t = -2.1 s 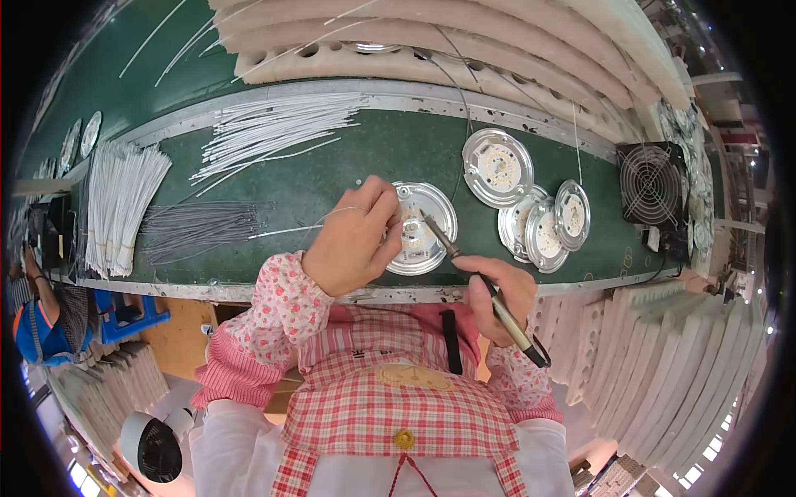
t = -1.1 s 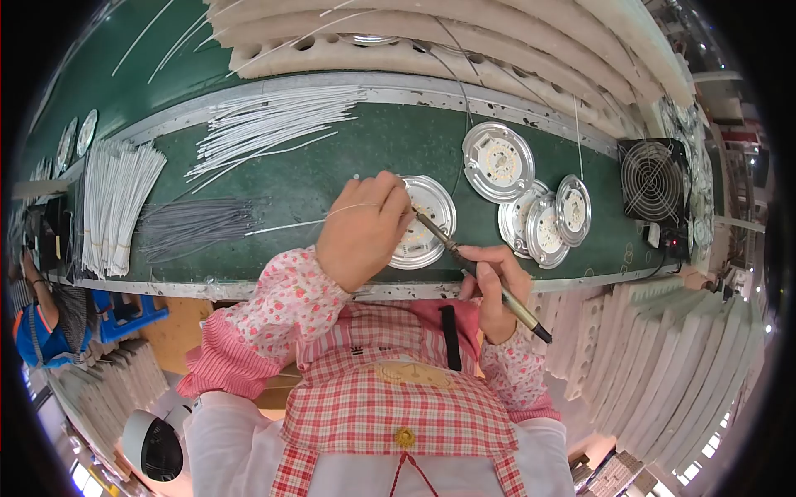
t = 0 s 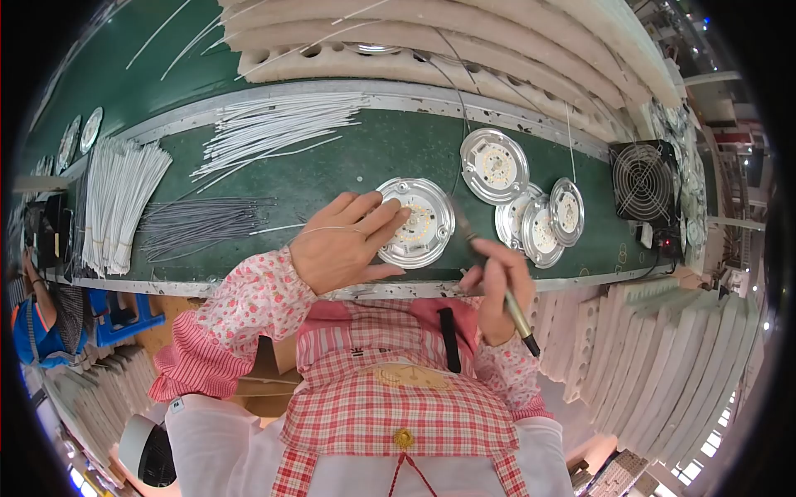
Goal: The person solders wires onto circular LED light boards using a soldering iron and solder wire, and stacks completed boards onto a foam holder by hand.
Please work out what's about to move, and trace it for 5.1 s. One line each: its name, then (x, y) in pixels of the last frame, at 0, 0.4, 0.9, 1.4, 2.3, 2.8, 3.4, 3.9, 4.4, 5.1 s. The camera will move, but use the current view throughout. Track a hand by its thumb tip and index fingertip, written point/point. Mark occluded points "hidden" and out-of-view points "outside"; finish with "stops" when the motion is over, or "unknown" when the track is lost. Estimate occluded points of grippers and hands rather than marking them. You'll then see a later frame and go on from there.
soldering iron: (495, 276) (524, 192) (486, 232) (512, 239) (486, 246) (488, 244) (452, 259) (448, 266) (492, 240) (481, 233)
thin solder wire: (331, 227) (344, 160) (207, 190) (216, 197) (334, 221) (317, 204) (301, 188) (308, 184) (309, 192) (339, 218)
round silver LED board: (412, 222) (414, 154) (430, 136) stops
round silver LED board: (494, 165) (502, 166) (451, 228) (468, 239) (465, 248) (450, 246) (456, 230) (456, 230) (458, 232) (452, 241)
white lead wire: (281, 227) (281, 156) (331, 137) stops
gray lead wire: hidden hidden hidden (271, 199) (429, 243) (396, 222) (365, 202) (274, 228) (377, 205) (414, 235)
left hand: (389, 272)/(409, 211) (406, 202)/(411, 148) (266, 192)/(257, 190) (297, 194)/(292, 185) (438, 250)/(444, 236) (401, 240)/(409, 228) (369, 204)/(365, 201) (368, 203)/(365, 201) (392, 211)/(390, 206) (431, 240)/(431, 228)
right hand: (489, 264)/(478, 246) (480, 191)/(535, 153) (431, 274)/(485, 197) (433, 291)/(510, 208) (473, 304)/(472, 207) (426, 299)/(475, 214) (445, 249)/(433, 233) (437, 258)/(426, 240) (428, 280)/(484, 192) (441, 308)/(471, 194)

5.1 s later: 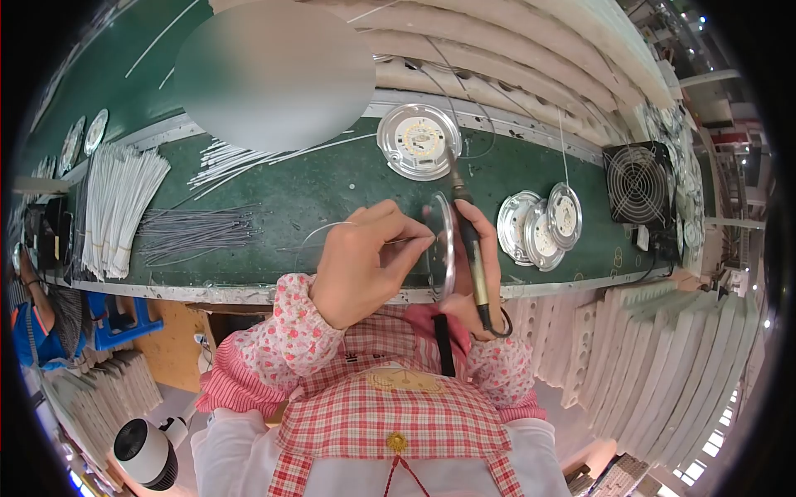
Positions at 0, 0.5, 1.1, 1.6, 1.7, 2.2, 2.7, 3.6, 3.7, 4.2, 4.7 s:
soldering iron: (470, 239) (449, 236) (481, 277) (485, 274) (487, 269) (482, 273) (471, 263) (483, 270) (497, 269) (487, 261) (487, 265)
thin solder wire: (331, 225) (340, 209) (353, 224) (360, 221) (363, 217) (357, 224) (334, 253) (229, 120) (243, 134) (335, 219) (342, 235)
round silver LED board: (442, 246) (414, 239) (415, 234) (415, 235) (415, 235) (415, 236) (411, 236) (444, 240) (449, 228) stops
gray lead wire: (404, 241) (300, 255) (293, 240) (302, 240) (302, 240) (303, 239) (286, 242) (390, 211) (401, 208) (338, 171) (339, 171)
white lead wire: hidden hidden hidden hidden hidden hidden hidden (273, 128) (279, 132) (381, 238) (374, 244)
left hand: (421, 245)/(421, 234) (428, 240)/(409, 225) (394, 243)/(396, 221) (400, 242)/(407, 219) (399, 238)/(409, 216) (399, 236)/(408, 216) (371, 254)/(407, 228) (293, 124)/(295, 112) (304, 130)/(312, 115) (412, 235)/(416, 226) (413, 240)/(424, 230)
right hand: (430, 313)/(461, 200) (390, 277)/(439, 209) (475, 271)/(465, 260) (483, 266)/(465, 259) (486, 259)/(467, 253) (486, 265)/(467, 258) (429, 279)/(460, 226) (460, 281)/(469, 251) (466, 258)/(478, 233) (458, 251)/(471, 224) (456, 257)/(473, 229)

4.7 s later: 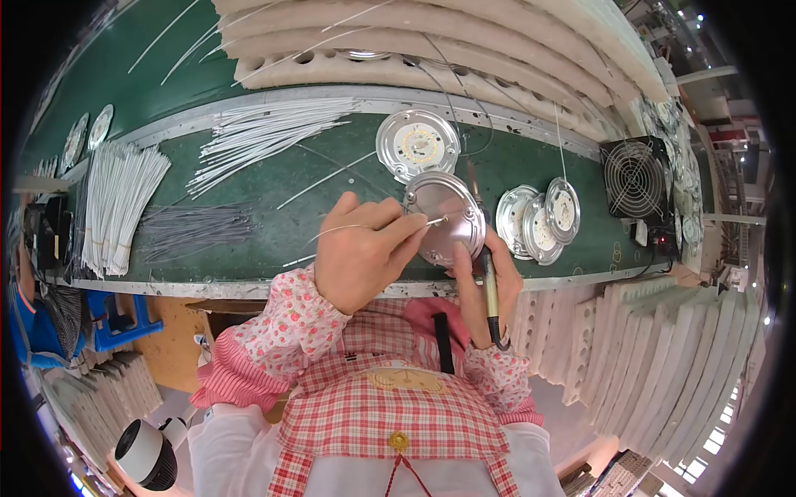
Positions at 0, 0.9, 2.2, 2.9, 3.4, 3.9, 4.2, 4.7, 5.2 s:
soldering iron: (486, 257) (455, 209) (441, 242) (457, 248) (469, 283) (472, 274) (471, 274) (432, 240) (435, 239)
thin solder wire: (342, 227) (330, 209) (340, 255) (335, 215) (318, 235) (328, 235) (322, 264) (331, 216) (342, 169)
round silver LED board: (444, 219) (423, 228) (402, 236) (404, 236) (403, 235) (403, 235) (403, 236) (402, 238) (397, 240)
gray lead wire: (338, 165) (368, 144) (415, 142) (431, 148) (431, 148) (431, 148) (431, 148) (435, 149) (438, 151)
white lead wire: (373, 236) (379, 232) (307, 230) (287, 229) (293, 229) (293, 230) (293, 229) (281, 232) (252, 242)
left hand: (413, 232)/(423, 222) (400, 235)/(407, 222) (393, 283)/(386, 271) (395, 231)/(383, 231) (386, 249)/(378, 252) (389, 248)/(391, 241) (367, 256)/(398, 226) (381, 255)/(394, 228) (396, 228)/(385, 198)
right hand: (456, 249)/(472, 221) (408, 286)/(441, 175) (426, 274)/(424, 262) (444, 264)/(456, 225) (460, 279)/(458, 266) (467, 268)/(461, 258) (471, 269)/(463, 260) (379, 276)/(435, 209) (379, 277)/(438, 213)

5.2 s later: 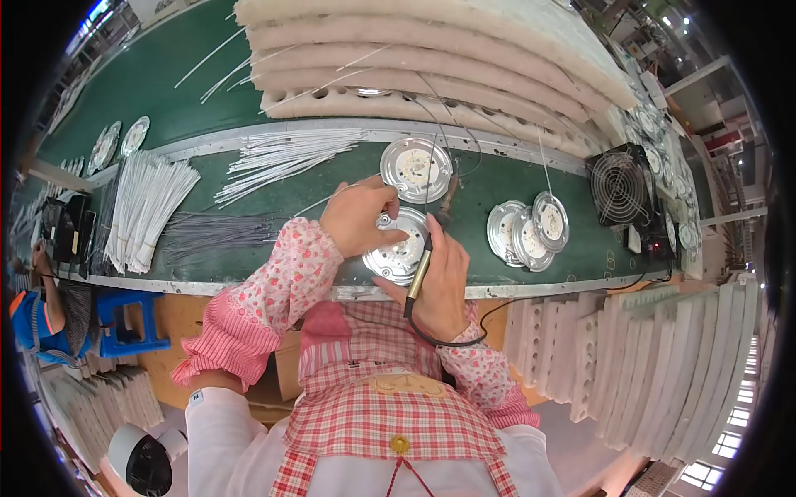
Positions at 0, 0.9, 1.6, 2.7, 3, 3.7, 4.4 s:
soldering iron: (430, 242) (670, 76) (693, 158) (477, 247) (489, 224) (483, 234) (468, 238)
thin solder wire: (352, 186) hidden hidden (240, 223) (243, 212) (378, 213) (367, 221)
round silver LED board: (415, 169) outside hidden hidden hidden hidden hidden
round silver LED board: (398, 244) (634, 52) hidden hidden hidden hidden hidden
round silver LED board: (507, 232) (507, 232) (507, 232) (483, 220) (452, 230) (463, 248) (449, 256)
white lead wire: (316, 204) (402, 31) hidden hidden hidden hidden hidden
gray lead wire: hidden hidden hidden hidden (272, 212) (428, 238) (419, 242)
left hand: (398, 237)/(388, 211) outside outside (278, 213)/(279, 215) (278, 213)/(276, 208) (439, 242)/(446, 230) (428, 246)/(432, 235)
right hand: (383, 279)/(432, 219) (617, 65)/(670, 56) (680, 124)/(690, 118) (471, 260)/(467, 242) (445, 247)/(477, 207) (449, 295)/(475, 210) (448, 296)/(455, 215)

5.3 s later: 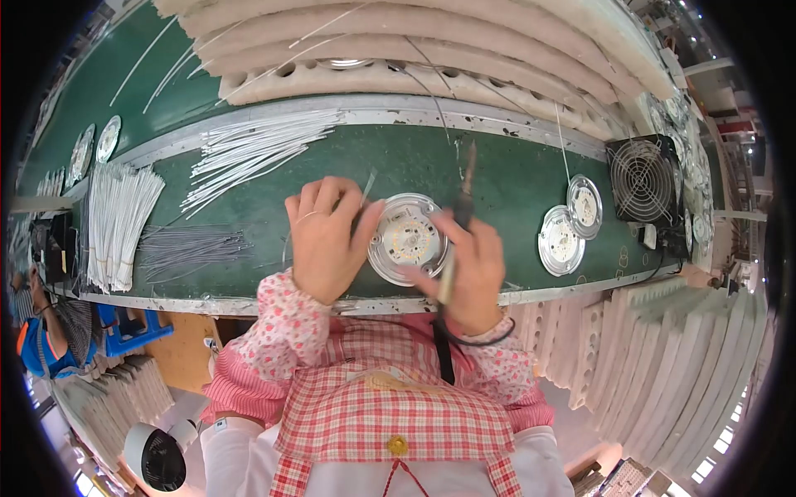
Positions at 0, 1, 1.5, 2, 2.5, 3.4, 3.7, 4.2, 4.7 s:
soldering iron: (456, 232) (484, 274) (480, 282) (449, 245) (485, 300) (489, 264) (485, 225) (480, 229) (480, 263)
thin solder wire: (311, 214) (347, 218) (338, 215) (339, 249) (259, 110) (367, 224) (357, 210) (356, 216) (356, 220)
round silver LED board: (408, 239) (412, 239) (416, 243) (405, 244) (439, 293) (471, 244) (448, 244) (444, 234) (428, 245)
gray lead wire: (371, 184) (285, 260) (279, 259) (280, 260) (373, 270) (404, 160) (406, 152) (428, 158) (450, 164)
white lead wire: hidden hidden hidden hidden (299, 126) (370, 257) (392, 236) (349, 241) (305, 245)
left hand: (381, 213)/(361, 212) (395, 252)/(383, 252) (390, 241)/(401, 227) (377, 260)/(404, 234) (318, 123)/(317, 111) (442, 248)/(447, 236) (420, 242)/(426, 228) (433, 243)/(421, 229) (407, 233)/(404, 221)
right hand: (408, 269)/(441, 216) (481, 268)/(462, 258) (478, 272)/(461, 265) (407, 280)/(439, 217) (458, 321)/(469, 289) (444, 274)/(472, 240) (427, 294)/(471, 194) (408, 270)/(478, 198) (444, 273)/(472, 238)

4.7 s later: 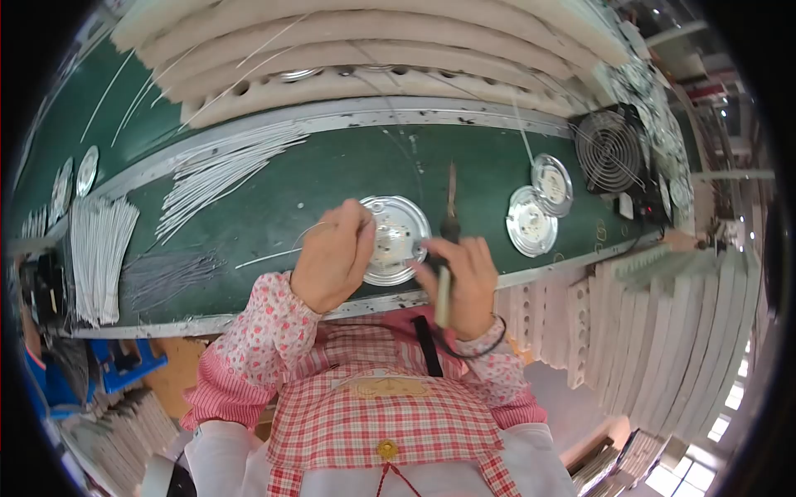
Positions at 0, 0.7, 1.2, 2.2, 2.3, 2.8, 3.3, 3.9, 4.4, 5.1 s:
soldering iron: (446, 252) (446, 292) (454, 283) (482, 227) (481, 229) (473, 252) (453, 235) (462, 246) (447, 246) (417, 238)
thin solder wire: (318, 225) (327, 228) (307, 257) (333, 207) (258, 227) (280, 232) (321, 235) (273, 240) (310, 251) (294, 221)
round silver LED board: (389, 240) (388, 239) (387, 237) (422, 137) stops
round silver LED board: (531, 221) (531, 221) (531, 221) (459, 233) (456, 232) (436, 247) (430, 248) (421, 253) (424, 261) (374, 238)
gray lead wire: (408, 159) (382, 97) stops
white lead wire: (274, 256) (275, 260) (266, 261) (328, 142) stops
gray lead wire: hidden hidden hidden hidden hidden (351, 238) (378, 247) (330, 241) (378, 259) (254, 257)
left hand: (370, 231)/(366, 220) (377, 245)/(378, 234) (350, 254)/(382, 226) (383, 211)/(376, 200) (299, 227)/(295, 226) (362, 243)/(359, 233) (395, 252)/(401, 242) (345, 246)/(347, 239) (390, 265)/(397, 254) (368, 228)/(346, 206)
right hand: (412, 267)/(434, 228) (437, 285)/(428, 271) (453, 273)/(439, 265) (432, 265)/(481, 199) (429, 265)/(476, 198) (401, 310)/(465, 212) (416, 310)/(446, 202) (396, 316)/(449, 211) (422, 329)/(435, 208) (368, 278)/(405, 209)

